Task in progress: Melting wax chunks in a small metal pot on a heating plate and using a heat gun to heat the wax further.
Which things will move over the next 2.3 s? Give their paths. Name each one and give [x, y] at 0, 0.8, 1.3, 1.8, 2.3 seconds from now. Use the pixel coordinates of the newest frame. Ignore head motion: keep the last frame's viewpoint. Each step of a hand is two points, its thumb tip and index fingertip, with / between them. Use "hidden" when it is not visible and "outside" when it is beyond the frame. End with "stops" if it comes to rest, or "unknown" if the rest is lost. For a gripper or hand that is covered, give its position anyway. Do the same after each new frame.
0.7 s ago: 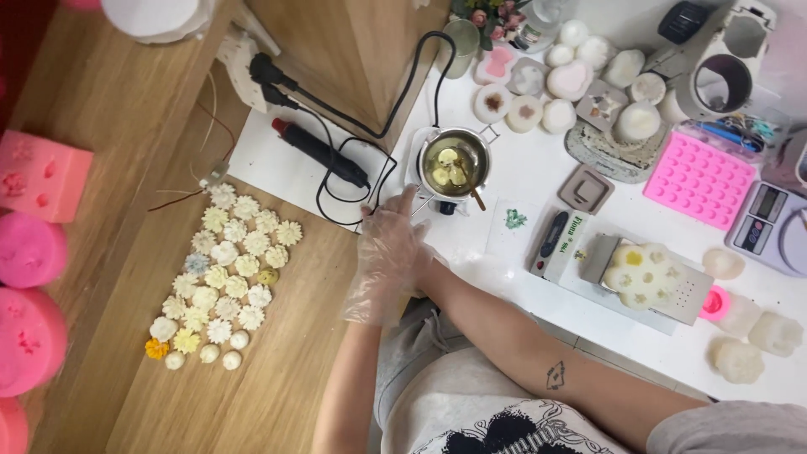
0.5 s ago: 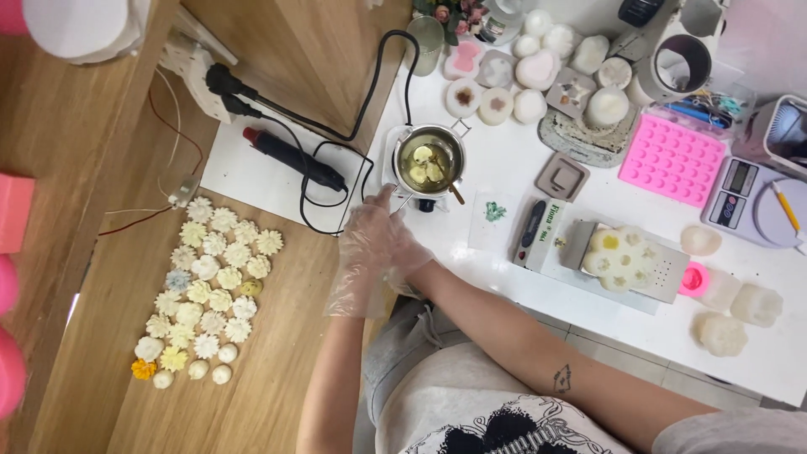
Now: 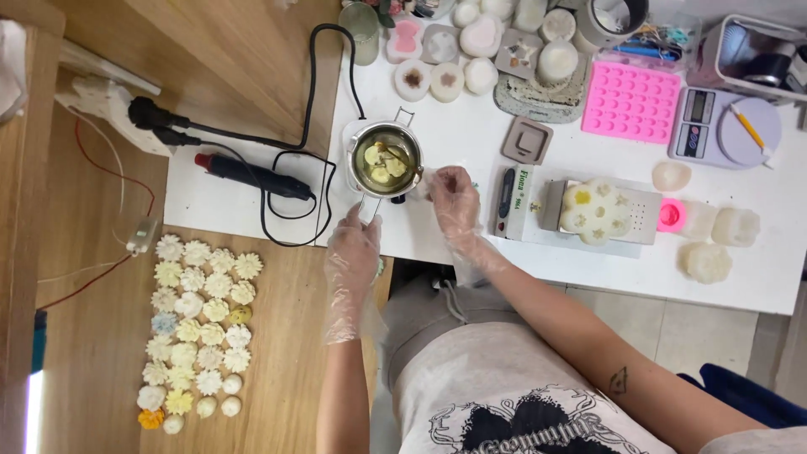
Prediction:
small metal pot with wax: [385, 160] [361, 159] [363, 159] [401, 159] [472, 177]
gold stirring spoon: [412, 177] [361, 165] [367, 158] [420, 178] [533, 187]
left hand: [376, 220]/[358, 205] [362, 217]/[366, 236] [365, 216]/[358, 240] [386, 225]/[373, 245] [448, 251]/[428, 266]
right hand: [429, 175]/[439, 173] [385, 149]/[388, 151] [395, 143]/[397, 146] [458, 161]/[446, 168] [559, 165]/[537, 174]

